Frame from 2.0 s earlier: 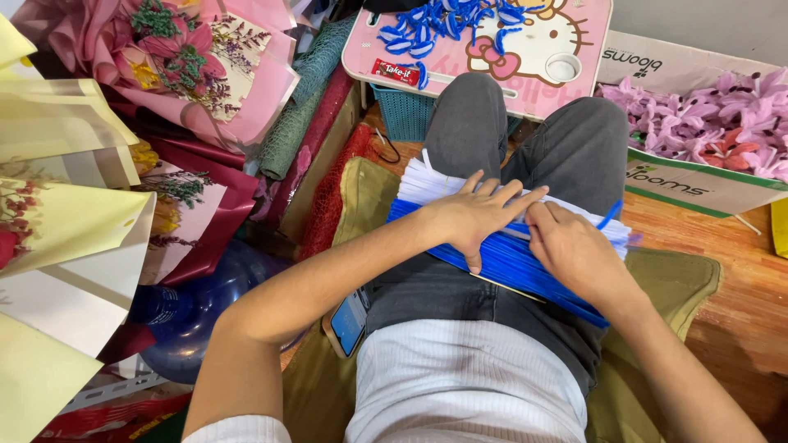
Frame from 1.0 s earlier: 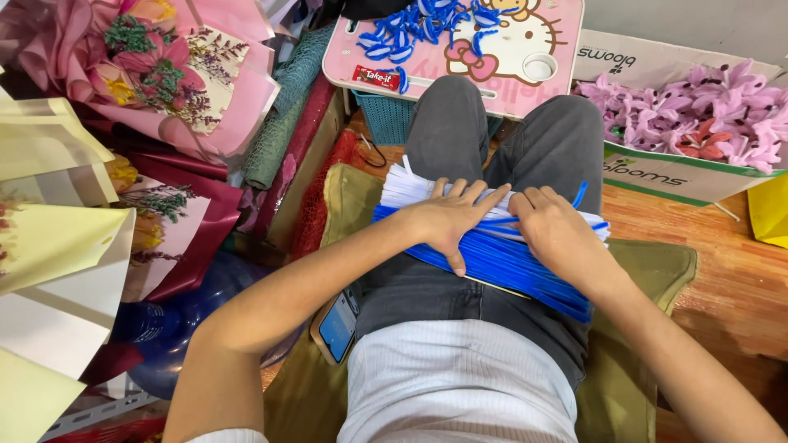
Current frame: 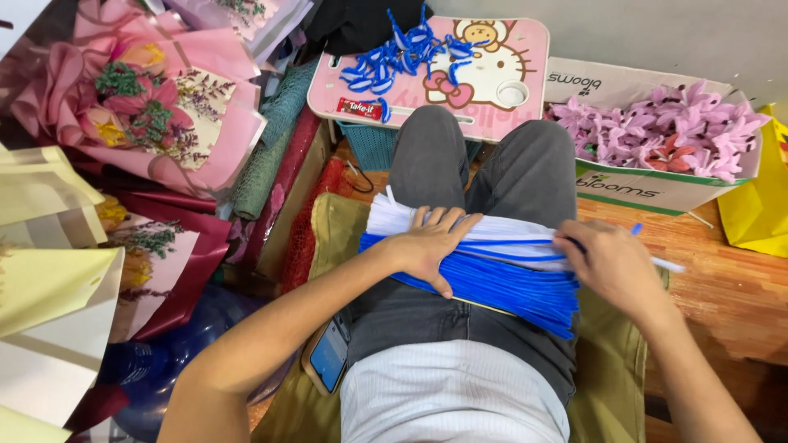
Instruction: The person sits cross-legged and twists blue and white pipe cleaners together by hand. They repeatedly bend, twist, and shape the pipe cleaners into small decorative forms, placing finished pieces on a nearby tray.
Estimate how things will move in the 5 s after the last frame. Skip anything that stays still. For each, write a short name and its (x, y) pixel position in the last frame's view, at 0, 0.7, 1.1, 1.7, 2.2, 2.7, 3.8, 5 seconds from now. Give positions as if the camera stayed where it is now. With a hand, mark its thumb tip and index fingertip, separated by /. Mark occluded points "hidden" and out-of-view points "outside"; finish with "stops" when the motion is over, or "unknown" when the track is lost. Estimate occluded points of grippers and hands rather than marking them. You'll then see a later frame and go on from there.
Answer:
blue and white pipe cleaner pair: (566, 250) (571, 232) (531, 253) (523, 257) (521, 257) (538, 269) (542, 276) (471, 232)
left hand: (449, 302)/(481, 216) (573, 177)/(575, 157) (531, 194)/(540, 183) (526, 196)/(536, 202) (533, 203)/(549, 213) (549, 218)/(580, 224) (551, 223)/(585, 229) (416, 155)/(443, 164)
right hand: (558, 241)/(561, 243) (571, 261)/(576, 279) (537, 289)/(534, 305) (524, 295)/(511, 312) (523, 297)/(515, 314) (537, 292)/(517, 268) (531, 293)/(511, 274) (620, 307)/(621, 303)

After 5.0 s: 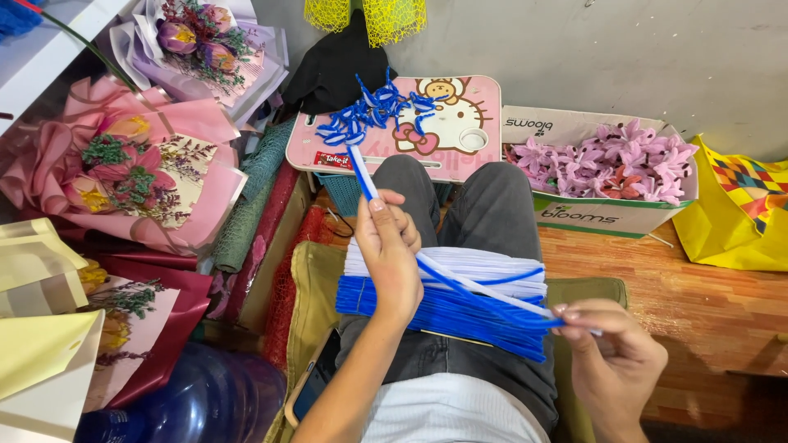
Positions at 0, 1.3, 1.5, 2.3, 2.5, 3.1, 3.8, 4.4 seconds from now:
blue and white pipe cleaner pair: (431, 266) (534, 273) (533, 270) (524, 283) (524, 286) (524, 288) (532, 283) (529, 278)
left hand: (376, 201)/(401, 207) (527, 264)/(537, 272) (521, 264)/(542, 266) (527, 276)/(535, 303) (530, 278)/(547, 296) (531, 280)/(525, 316) (537, 283)/(542, 308) (533, 276)/(551, 290)
right hand: (568, 326)/(569, 322) (538, 232)/(551, 209) (536, 230)/(553, 207) (547, 252)/(556, 230) (567, 249)/(566, 238) (549, 262)/(561, 252) (565, 246)/(572, 242) (562, 263)/(574, 246)

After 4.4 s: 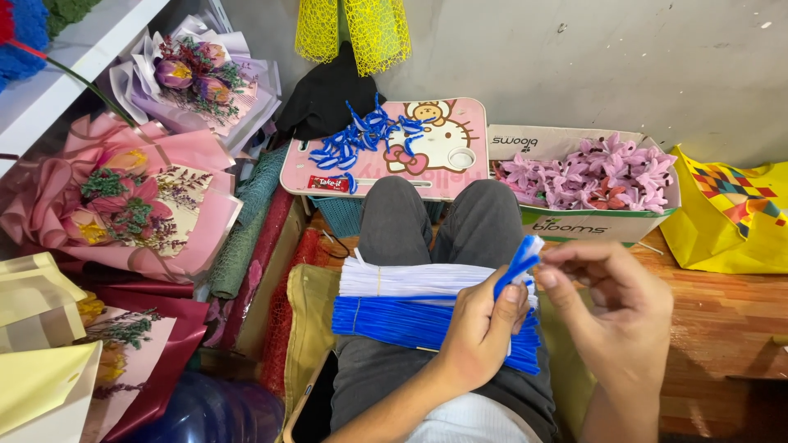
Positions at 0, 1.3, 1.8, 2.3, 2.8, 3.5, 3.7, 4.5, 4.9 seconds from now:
blue and white pipe cleaner pair: (512, 288) (495, 261) (500, 261) (509, 269) (512, 272) (520, 289) (515, 290) (518, 283) (518, 283)
left hand: (515, 285)/(534, 298) (485, 270)/(482, 264) (498, 270)/(485, 272) (513, 278)/(510, 291) (514, 279)/(514, 307) (524, 302)/(506, 321) (521, 300)/(508, 316) (523, 281)/(531, 302) (522, 280)/(532, 296)
right hand: (542, 272)/(552, 256) (486, 264)/(490, 271) (495, 250)/(496, 248) (526, 243)/(532, 240) (527, 244)/(538, 242) (527, 272)/(518, 253) (526, 269)/(522, 261) stops

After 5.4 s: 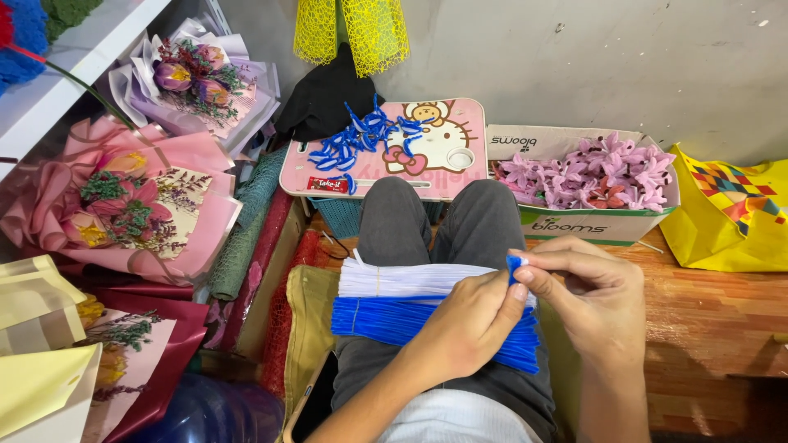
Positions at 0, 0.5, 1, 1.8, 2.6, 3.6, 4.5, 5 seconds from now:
blue and white pipe cleaner pair: (515, 283) (510, 300) (522, 282) (410, 259) (380, 256) (379, 257) (382, 250) (441, 265)
left hand: (525, 288)/(519, 305) (519, 308)/(511, 328) (523, 276)/(528, 315) (353, 215)/(387, 229) (323, 229)/(358, 234) (314, 234)/(351, 242) (323, 223)/(358, 232) (433, 193)/(461, 202)
right hand: (518, 273)/(520, 257) (519, 293)/(519, 287) (530, 283)/(537, 277) (471, 313)/(453, 286) (436, 305)/(443, 307) (450, 296)/(460, 303) (447, 286)/(467, 290) (462, 266)/(454, 270)

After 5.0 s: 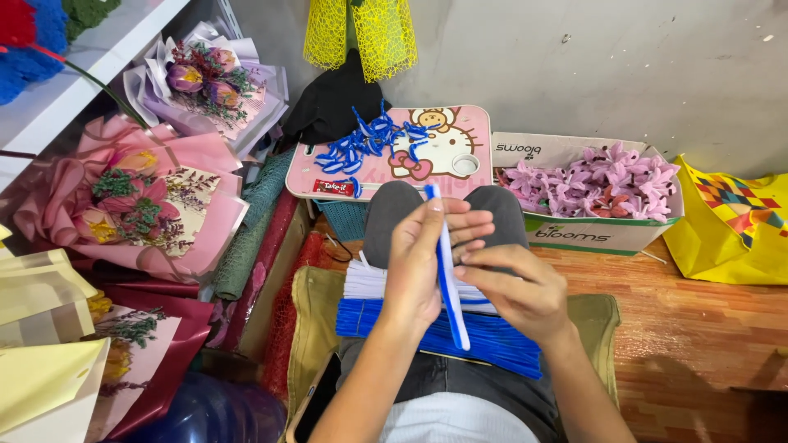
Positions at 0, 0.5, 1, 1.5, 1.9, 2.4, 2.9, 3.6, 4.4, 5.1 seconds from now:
blue and white pipe cleaner pair: (446, 268) (449, 276) (455, 279) (476, 245) (479, 239) (486, 239) (469, 235) (467, 253) (467, 260) (462, 238)
left hand: (440, 198)/(466, 207) (446, 211)/(466, 219) (452, 215)/(473, 219) (474, 219)/(491, 214) (482, 221)/(501, 212) (496, 234)/(505, 223) (455, 225)/(475, 233) (470, 240)/(483, 259) (474, 252)/(483, 271) (461, 232)/(468, 223)
right hand: (467, 269)/(459, 273) (456, 289)/(453, 294) (459, 294)/(455, 298) (474, 266)/(479, 275) (471, 258)/(474, 270) (477, 258)/(479, 270) (492, 249)/(498, 244) (482, 251)/(488, 250) (486, 255)/(495, 264) (478, 255)/(484, 233)

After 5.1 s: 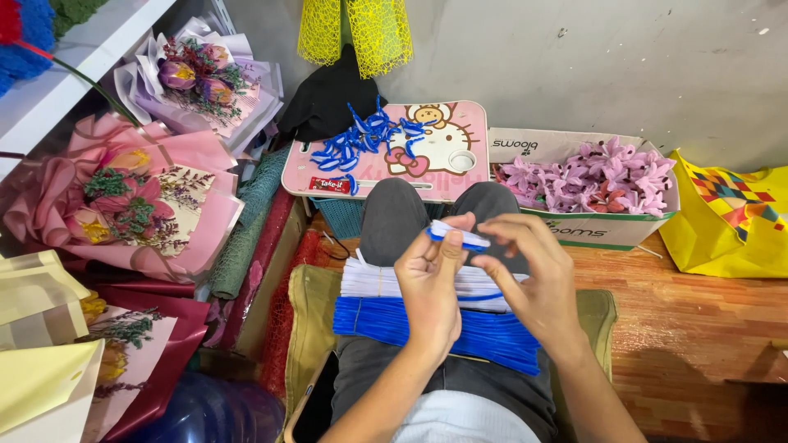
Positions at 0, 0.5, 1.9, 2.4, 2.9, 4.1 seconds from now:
blue and white pipe cleaner pair: (459, 236) (474, 242) (459, 233) (412, 233) (410, 237) (485, 258)
single blue pipe cleaner: (464, 298) (464, 298) (464, 298) (461, 297) (515, 270) (498, 269)
left hand: (458, 230)/(465, 221) (449, 224)/(479, 230) (453, 229)/(459, 225) (412, 231)/(417, 231) (410, 235)/(414, 235) (489, 278)/(495, 264)
right hand: (475, 252)/(481, 231) (485, 247)/(488, 239) (475, 239)/(480, 232) (448, 302)/(452, 296) (516, 280)/(515, 272) (480, 281)/(498, 289)

